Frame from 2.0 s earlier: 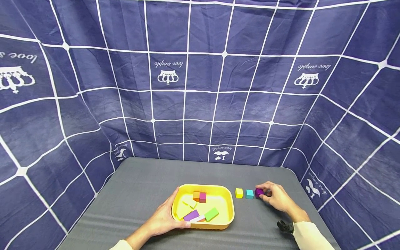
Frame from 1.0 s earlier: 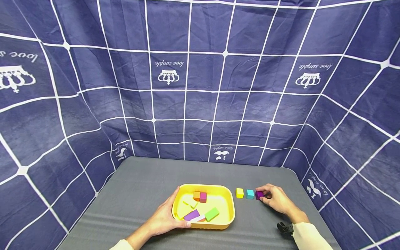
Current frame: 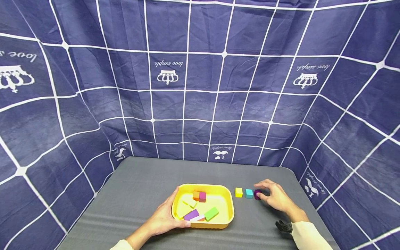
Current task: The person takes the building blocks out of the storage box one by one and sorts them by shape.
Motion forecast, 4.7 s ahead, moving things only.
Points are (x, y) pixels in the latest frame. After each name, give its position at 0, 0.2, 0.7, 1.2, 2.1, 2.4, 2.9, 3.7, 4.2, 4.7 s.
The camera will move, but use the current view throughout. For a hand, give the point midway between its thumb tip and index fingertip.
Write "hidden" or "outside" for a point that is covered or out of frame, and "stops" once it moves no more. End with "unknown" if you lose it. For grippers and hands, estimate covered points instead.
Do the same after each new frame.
right hand: (256, 193) (253, 192) (247, 191) (236, 192) (211, 194) (204, 196) (198, 202) (198, 207) stops

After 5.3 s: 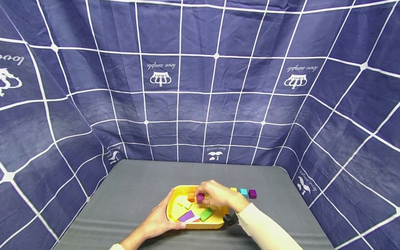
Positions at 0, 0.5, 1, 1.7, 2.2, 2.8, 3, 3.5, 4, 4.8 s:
magenta cube: (201, 199) (208, 196) (216, 191) (224, 188) (231, 189) (238, 187) (241, 187) (248, 187) (255, 187) (262, 191)
right hand: (196, 202) (204, 199) (213, 195) (222, 191) (228, 191) (236, 190) (239, 189) (246, 190) (254, 190) (262, 194)

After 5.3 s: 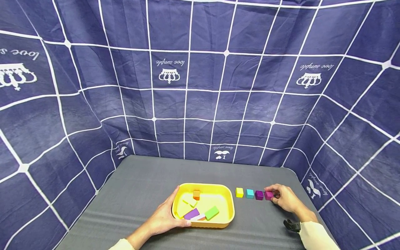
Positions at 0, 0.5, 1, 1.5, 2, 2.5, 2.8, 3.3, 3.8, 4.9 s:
right hand: (267, 199) (267, 199) (263, 192) (254, 188) (236, 191) (222, 188) (213, 190) (201, 195) (193, 201) (196, 205)

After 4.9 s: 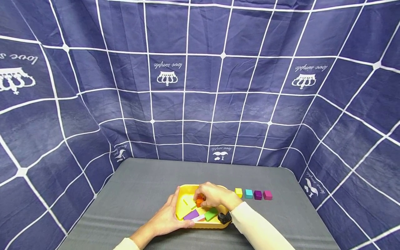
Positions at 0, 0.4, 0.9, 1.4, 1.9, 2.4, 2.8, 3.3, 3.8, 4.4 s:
orange cube: (199, 201) (199, 201) (200, 201) (203, 199) (207, 197) (214, 197) (219, 195) (227, 191) (235, 189) (248, 187)
right hand: (195, 206) (195, 206) (197, 203) (198, 200) (203, 199) (211, 198) (217, 197) (224, 192) (234, 190) (247, 189)

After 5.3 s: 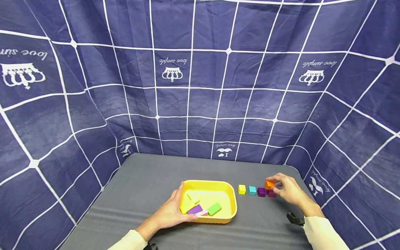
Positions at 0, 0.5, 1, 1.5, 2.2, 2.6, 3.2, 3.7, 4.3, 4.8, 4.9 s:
orange cube: (269, 185) (279, 187) (282, 191) stops
right hand: (269, 188) (278, 189) (282, 193) (281, 195) (277, 190) (266, 185) (240, 184) (221, 186) (206, 192) (198, 200) (197, 201)

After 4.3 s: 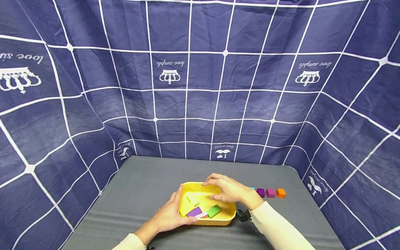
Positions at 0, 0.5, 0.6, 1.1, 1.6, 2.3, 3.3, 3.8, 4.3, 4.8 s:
flat yellow rectangular block: (193, 200) (193, 200) (193, 200) (193, 200) (193, 200) (194, 201) (195, 200) (197, 197) (203, 197) (209, 199)
right hand: (204, 194) (197, 202) (196, 203) (193, 207) (192, 207) (192, 206) (191, 203) (194, 200) (199, 201) (206, 203)

